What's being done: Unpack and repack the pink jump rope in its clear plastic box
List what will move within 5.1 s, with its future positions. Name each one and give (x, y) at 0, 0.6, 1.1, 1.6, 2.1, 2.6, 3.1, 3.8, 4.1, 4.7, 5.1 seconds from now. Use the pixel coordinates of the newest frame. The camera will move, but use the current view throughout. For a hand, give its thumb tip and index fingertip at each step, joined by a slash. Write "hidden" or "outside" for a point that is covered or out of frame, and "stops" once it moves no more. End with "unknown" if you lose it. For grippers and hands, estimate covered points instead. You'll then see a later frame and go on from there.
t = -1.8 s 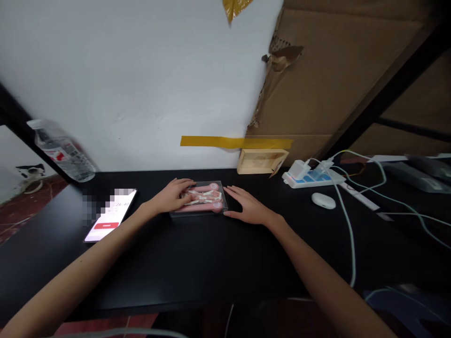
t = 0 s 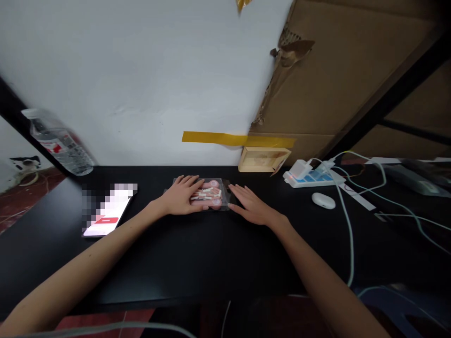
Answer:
clear plastic box: (198, 195) (199, 197) (199, 196) (200, 197) (197, 192) (199, 195) (200, 196) (193, 180) (193, 180) (195, 172) (205, 171)
pink and white beaded jump rope: (200, 195) (201, 198) (202, 196) (205, 197) (218, 193) (219, 197) (221, 198) (235, 189) (234, 188) (240, 195) (212, 200)
left hand: (208, 208)/(206, 182) (207, 211)/(207, 183) (210, 212)/(208, 183) (212, 212)/(210, 183) (202, 208)/(202, 179) (201, 211)/(204, 181) (203, 214)/(204, 182) (193, 190)/(191, 175) (190, 188)/(189, 173) (184, 179)/(180, 168) (186, 179)/(188, 170)
right hand: (228, 206)/(226, 186) (224, 205)/(221, 189) (223, 201)/(219, 189) (226, 196)/(222, 194) (241, 193)/(238, 190) (231, 209)/(227, 186) (229, 208)/(221, 187) (239, 202)/(236, 178) (235, 200)/(231, 181) (243, 206)/(232, 186) (218, 213)/(211, 192)

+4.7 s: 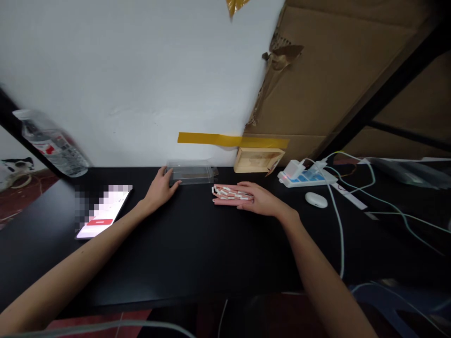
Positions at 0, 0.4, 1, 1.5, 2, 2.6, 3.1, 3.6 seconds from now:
clear plastic box: (190, 173) (200, 171) stops
pink and white beaded jump rope: (235, 195) (207, 200) (210, 201) (201, 197) (204, 201) (205, 202) (205, 199) (205, 187)
left hand: (179, 180)/(175, 169) (182, 179)/(184, 171) (202, 211)/(203, 191) (196, 208)/(197, 187) (198, 214)/(200, 190) (203, 214)/(206, 191) (204, 212)/(205, 191) (204, 201)/(207, 192)
right hand: (238, 206)/(227, 186) (213, 213)/(206, 193) (214, 216)/(213, 186) (202, 210)/(203, 185) (206, 218)/(206, 186) (209, 216)/(207, 187) (214, 209)/(211, 186) (212, 202)/(217, 168)

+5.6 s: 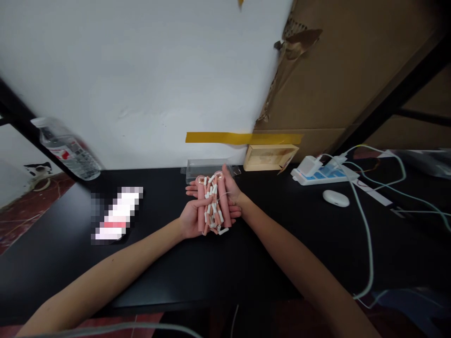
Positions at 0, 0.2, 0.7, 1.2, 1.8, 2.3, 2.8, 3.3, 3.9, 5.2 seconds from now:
pink and white beaded jump rope: (214, 203) (213, 200) (213, 201) (213, 201) (214, 202) (214, 202) (205, 192) (213, 198) (213, 201) (217, 201)
left hand: (214, 197)/(233, 202) (214, 195)/(230, 197) (215, 196)/(231, 202) (215, 197)/(228, 200) (216, 197)/(230, 201) (214, 198)/(230, 204) (213, 196)/(218, 197) (216, 206)/(211, 195) (217, 211)/(210, 193) (205, 189)/(209, 174)
right hand: (222, 163)/(198, 182) (219, 163)/(197, 176) (220, 163)/(197, 177) (222, 162)/(198, 174) (218, 163)/(198, 173) (216, 166)/(198, 173) (231, 164)/(223, 163) (232, 193)/(227, 180) (227, 203)/(225, 187) (216, 217)/(210, 194)

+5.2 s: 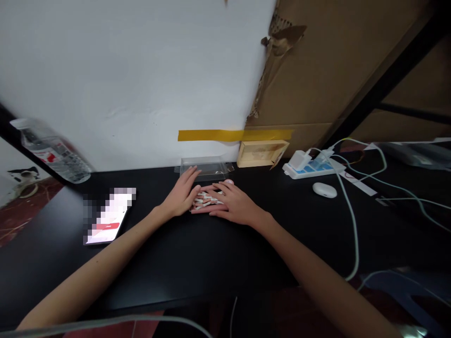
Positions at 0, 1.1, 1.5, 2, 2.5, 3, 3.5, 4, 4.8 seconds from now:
clear plastic box: (204, 168) (193, 178) (185, 188) (186, 190) (191, 194) (190, 192) (189, 191) (195, 192) (190, 189)
pink and white beaded jump rope: (211, 198) (238, 192) (236, 192) (233, 194) (231, 192) (228, 192) (226, 193) (221, 193) (213, 190)
left hand: (199, 186)/(202, 171) (191, 184)/(188, 172) (192, 188)/(191, 173) (193, 192)/(192, 174) (201, 200)/(200, 177) (205, 203)/(197, 175) (205, 203)/(196, 176) (209, 207)/(203, 178) (202, 204)/(198, 176)
right hand: (210, 214)/(204, 192) (237, 206)/(236, 179) (238, 206)/(233, 182) (236, 207)/(230, 183) (230, 204)/(229, 180) (228, 201)/(226, 182) (230, 194)/(225, 183) (232, 181)/(226, 171) (228, 195)/(223, 176)

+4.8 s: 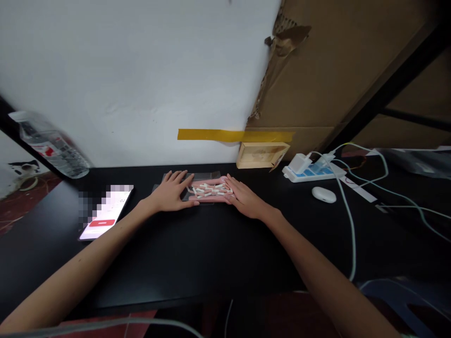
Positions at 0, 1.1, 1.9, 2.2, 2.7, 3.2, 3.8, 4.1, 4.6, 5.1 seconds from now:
clear plastic box: (187, 189) (188, 192) (190, 193) (189, 193) (193, 194) stops
pink and white beaded jump rope: (211, 191) (207, 191) (205, 195) (204, 195) (201, 196) (196, 196) (194, 195) stops
left hand: (199, 204)/(196, 175) (193, 206)/(194, 176) (195, 209)/(197, 178) (196, 208)/(197, 178) (201, 211)/(201, 180) (204, 212)/(205, 181) (200, 211)/(202, 181) (201, 207)/(201, 180) (200, 207)/(200, 179) (204, 208)/(204, 180)
right hand: (225, 196)/(222, 176) (224, 206)/(219, 181) (224, 207)/(221, 179) (223, 210)/(221, 181) (217, 208)/(217, 182) (216, 205)/(215, 186) (224, 198)/(221, 184) (226, 203)/(215, 191) (221, 210)/(217, 186) (221, 199)/(223, 182)

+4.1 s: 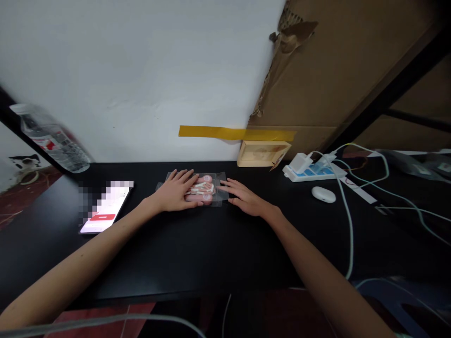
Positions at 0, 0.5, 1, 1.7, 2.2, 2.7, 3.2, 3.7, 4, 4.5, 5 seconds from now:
clear plastic box: (192, 189) (192, 189) (194, 190) (193, 189) (193, 188) (192, 188) (192, 188) (190, 187) (196, 188) (213, 187) (212, 187)
pink and white beaded jump rope: (193, 190) (193, 190) (194, 190) (194, 189) (193, 188) (193, 188) (192, 188) (190, 186) (196, 187) (213, 187) (211, 187)
left hand: (201, 204)/(201, 177) (200, 204)/(201, 176) (204, 204)/(204, 177) (205, 203)/(203, 177) (204, 203)/(201, 176) (204, 203)/(201, 176) (203, 203)/(200, 176) (185, 177)/(187, 166) (190, 186)/(193, 175) (194, 187)/(197, 176) (193, 192)/(196, 177)
right hand: (225, 200)/(215, 188) (220, 207)/(217, 184) (221, 197)/(224, 180) (221, 198)/(216, 182) (222, 195)/(222, 179) (216, 201)/(215, 183) (210, 202)/(213, 182) (213, 202)/(215, 186) (215, 194)/(219, 184) (225, 185)/(222, 173) (228, 195)/(223, 177)

